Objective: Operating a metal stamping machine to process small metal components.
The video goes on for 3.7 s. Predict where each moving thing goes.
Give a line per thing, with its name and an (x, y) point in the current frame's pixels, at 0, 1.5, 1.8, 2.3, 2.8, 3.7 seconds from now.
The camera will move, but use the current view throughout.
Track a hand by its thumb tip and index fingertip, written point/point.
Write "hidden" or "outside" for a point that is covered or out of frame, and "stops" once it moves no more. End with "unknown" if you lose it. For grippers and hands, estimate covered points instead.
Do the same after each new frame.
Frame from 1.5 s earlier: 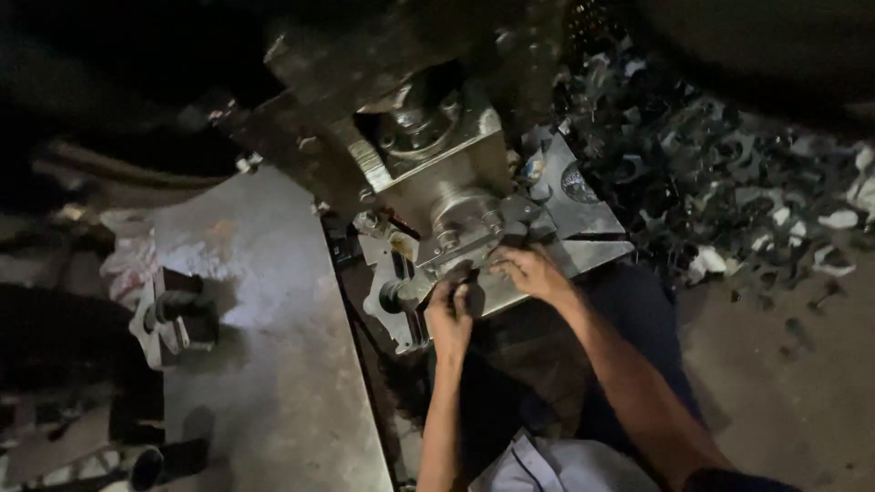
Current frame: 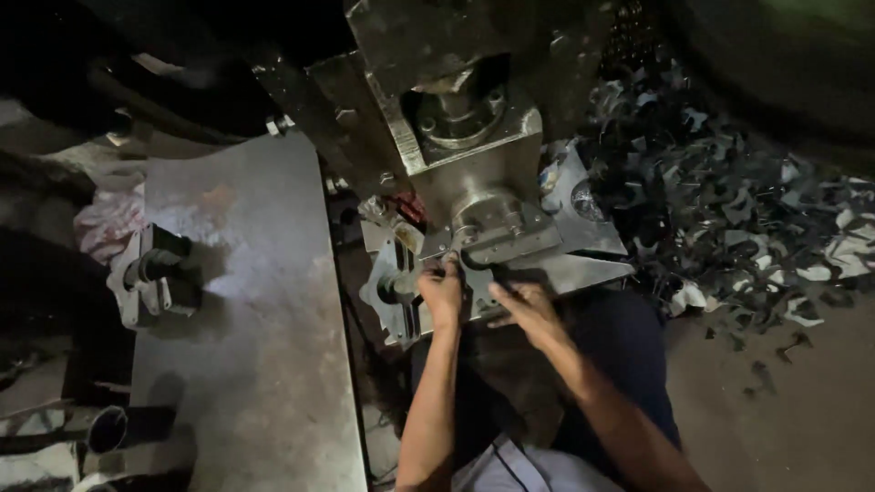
grey notched metal plate: (474, 280) (518, 247) (531, 229) (529, 225) hidden hidden
grey notched metal plate: (375, 294) (375, 294) (375, 294) (374, 293) (465, 295) (495, 279)
left hand: (451, 247)/(449, 265) (490, 291)/(491, 286) (440, 302)/(431, 289) (367, 299)/(364, 319) (451, 286)/(445, 297) (482, 286)/(461, 262)
right hand: (494, 287)/(490, 285) (505, 268)/(494, 267) (504, 269)/(499, 256) (518, 249)/(515, 243) (548, 276)/(538, 267) (527, 272)/(510, 285)

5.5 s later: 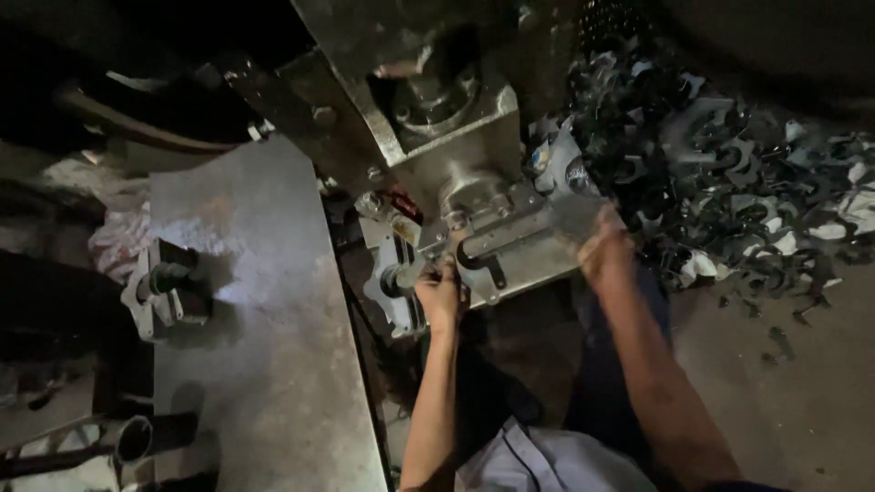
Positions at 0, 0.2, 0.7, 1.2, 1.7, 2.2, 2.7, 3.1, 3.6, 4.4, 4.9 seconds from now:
rust-stained notched metal plate: (470, 275) (469, 279) (476, 265) (500, 256) (525, 245) (531, 218) (532, 219) (625, 154) hidden hidden hidden
grey notched metal plate: (379, 288) (379, 288) (379, 288) (379, 288) (379, 288) (389, 294) (381, 299) (453, 299) (475, 277) (496, 255) (522, 242)
left hand: (448, 265)/(452, 276) (446, 254)/(450, 266) (475, 308)/(465, 301) (458, 264)/(458, 257) (491, 296)/(493, 285) (392, 300)/(369, 313) (368, 300)/(363, 313) (427, 300)/(426, 311) (456, 258)/(453, 259) (468, 273)/(464, 255) (442, 301)/(438, 289)
right hand: (616, 217)/(590, 220) (496, 276)/(491, 288) (491, 263)/(488, 269) (523, 253)/(517, 247) (505, 282)/(496, 277) (505, 266)/(498, 249) (508, 244)/(516, 216) (561, 221)/(550, 212) (488, 282)/(485, 290) (519, 248)/(507, 245) (504, 273)/(500, 266)

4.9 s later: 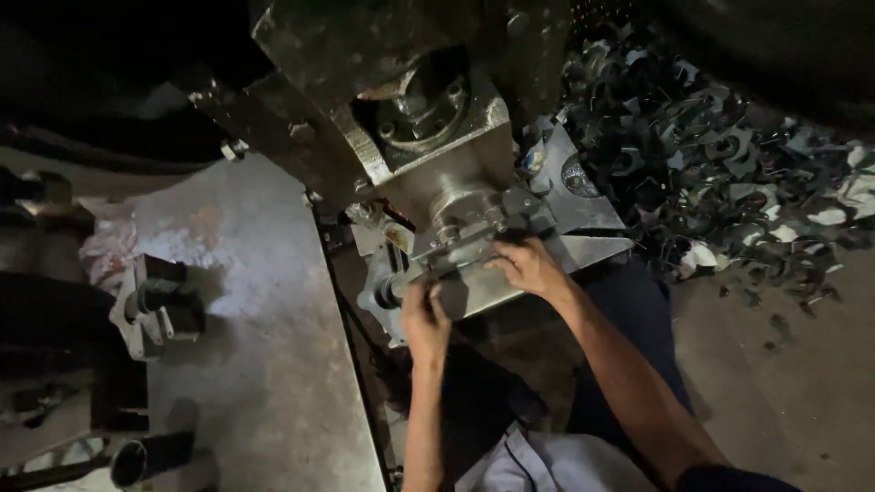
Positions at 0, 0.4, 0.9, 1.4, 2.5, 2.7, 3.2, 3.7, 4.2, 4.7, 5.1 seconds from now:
grey notched metal plate: (511, 228) (519, 217) (515, 191) hidden hidden hidden hidden hidden hidden hidden hidden
grey notched metal plate: (373, 297) (372, 281) (407, 249) (467, 262) (468, 276) (469, 270) (465, 270) (498, 263) (523, 249) (521, 238) (538, 195)
left hand: (432, 288)/(427, 277) (366, 291)/(358, 308) (397, 271)/(392, 282) (446, 233)/(442, 251) (446, 285)/(460, 292) (465, 302)/(471, 303) (484, 308)/(485, 305) (487, 294)/(477, 285) (509, 249)/(504, 235) (479, 269)/(482, 267) (444, 282)/(443, 277)
right hand: (494, 259)/(489, 252) (487, 249)/(488, 226) (503, 220)/(501, 199) (489, 251)/(480, 253) (493, 298)/(486, 311) (492, 273)/(491, 289) (486, 261)/(482, 266) (544, 260)/(530, 240) (546, 262)/(535, 256) (514, 261)/(504, 251) (516, 247)/(501, 230)

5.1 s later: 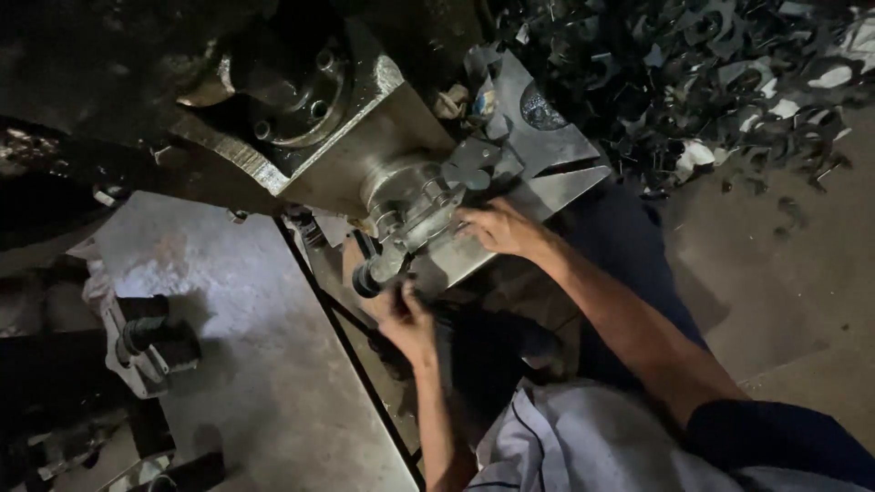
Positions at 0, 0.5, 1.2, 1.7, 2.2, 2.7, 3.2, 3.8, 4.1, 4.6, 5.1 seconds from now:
rusty notched metal plate: (354, 273) (348, 269) (427, 255) (430, 236) (424, 233) (437, 218) (463, 170) (461, 161) (489, 168) hidden hidden
grey notched metal plate: hidden hidden (342, 284) (342, 284) (342, 284) (342, 284) (342, 284) (340, 270) (414, 269) (430, 241) (429, 249)
left hand: (405, 282)/(403, 276) (350, 277)/(346, 296) (404, 255)/(409, 270) (396, 225)/(407, 246) (423, 276)/(402, 266) (400, 233)/(398, 230) (385, 274)/(379, 264) (333, 284)/(335, 290) (392, 277)/(396, 294) (407, 229)/(415, 253) (431, 286)/(413, 280)
right hand: (473, 226)/(454, 213) (463, 217)/(444, 203) (479, 183)/(479, 171) (445, 242)/(443, 245) (435, 228)/(436, 230) (473, 199)/(460, 204) (450, 219)/(442, 206) (451, 196)/(453, 172) (498, 173)/(496, 167) (447, 245)/(447, 247) (444, 234)/(441, 243)

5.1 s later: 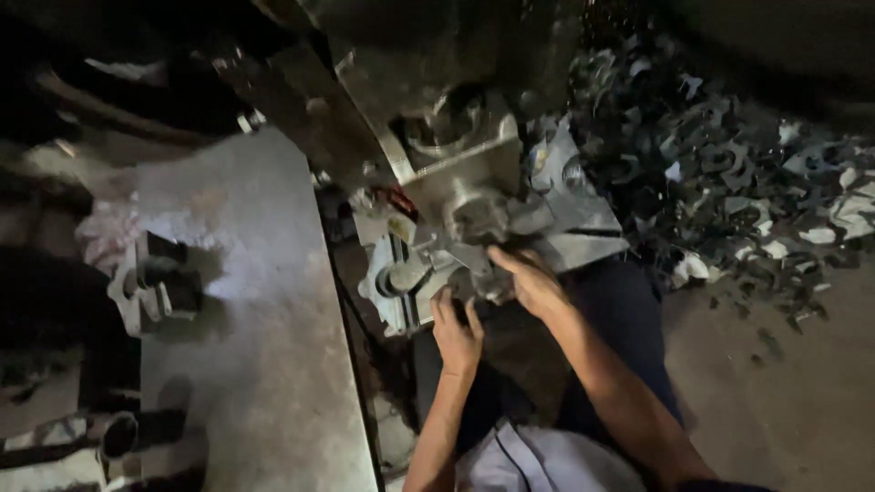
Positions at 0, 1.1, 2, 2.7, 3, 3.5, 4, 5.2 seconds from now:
grey notched metal plate: (474, 260) (516, 227) (520, 193) (669, 139) hidden hidden hidden hidden
grey notched metal plate: (375, 287) (375, 287) (378, 248) (465, 271) (463, 266) (468, 264) (481, 247) (526, 196)
grey notched metal plate: hidden hidden hidden (368, 281) (368, 281) (368, 281) (368, 281) (366, 259)
left hand: (466, 295)/(451, 283) (456, 259)/(456, 249) (370, 261)/(361, 280) (443, 262)/(444, 274) (440, 236)/(444, 251) (457, 294)/(444, 287) (442, 244)/(441, 243) (354, 266)/(353, 277)
right hand: (494, 250)/(486, 258) (507, 257)/(496, 247) (496, 239)/(498, 214) (614, 192)/(600, 188) (479, 268)/(475, 272) (480, 252)/(477, 256) (520, 241)/(500, 237) (511, 218)/(517, 203)

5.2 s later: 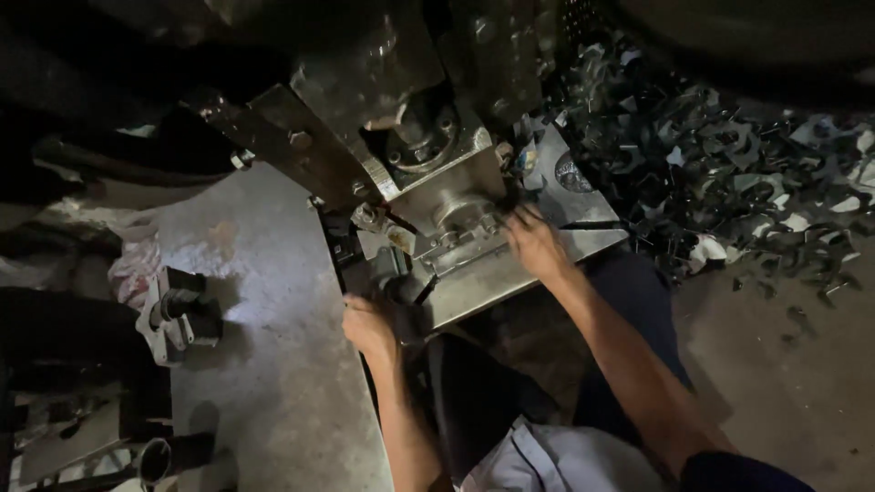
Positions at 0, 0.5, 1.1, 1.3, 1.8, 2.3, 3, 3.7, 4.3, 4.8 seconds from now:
grey notched metal plate: (513, 205) (550, 204) hidden hidden hidden hidden hidden hidden hidden hidden
grey notched metal plate: (376, 287) (460, 276) (475, 273) (486, 275) (477, 276) (509, 214) (505, 203) hidden hidden hidden
grey notched metal plate: hidden (370, 301) (370, 301) (370, 301) (370, 301) (370, 301) (368, 291) (460, 270) (454, 266) (473, 267)
left hand: (365, 296)/(366, 307) (441, 259)/(441, 272) (467, 293)/(457, 290) (472, 303)/(449, 290) (443, 266)/(446, 266) (407, 298)/(388, 281) (371, 301)/(368, 310) (445, 245)/(447, 265) (465, 281)/(433, 265) (455, 268)/(449, 257)
right hand: (505, 228)/(508, 213) (525, 243)/(522, 242) (485, 270)/(487, 276) (500, 254)/(488, 263) (505, 257)/(485, 256) (494, 252)/(486, 242) (503, 226)/(497, 211) (479, 270)/(480, 279) (497, 249)/(482, 262) (496, 275)/(491, 275)

